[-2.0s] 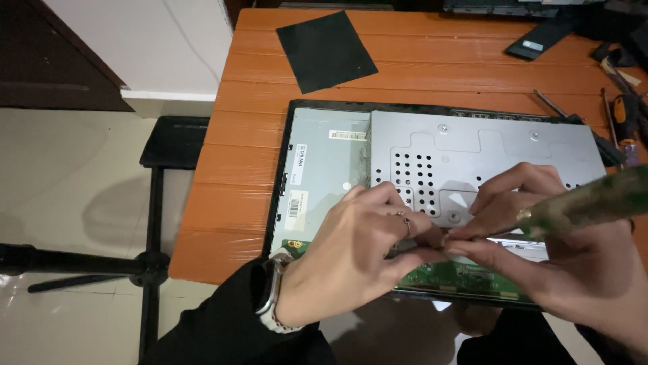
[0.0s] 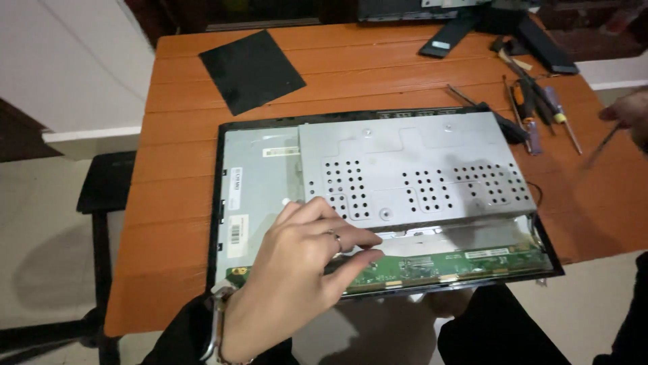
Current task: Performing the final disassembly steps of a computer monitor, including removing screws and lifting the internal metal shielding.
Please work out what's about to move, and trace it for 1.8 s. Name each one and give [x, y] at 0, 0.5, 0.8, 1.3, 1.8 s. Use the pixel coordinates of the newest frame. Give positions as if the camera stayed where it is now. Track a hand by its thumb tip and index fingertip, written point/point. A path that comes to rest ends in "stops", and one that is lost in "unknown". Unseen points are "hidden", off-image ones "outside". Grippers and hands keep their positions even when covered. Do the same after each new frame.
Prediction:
green-handled screwdriver: [616, 130] [521, 141] stops
left hand: [381, 256]/[374, 240] [382, 254]/[378, 241] [382, 253]/[379, 244] [383, 249]/[381, 234] [418, 281]/[426, 261]
right hand: [609, 116]/[627, 117] [540, 147]/[573, 154] [517, 160]/[539, 161] [592, 140]/[591, 143] [481, 331]/[440, 271]

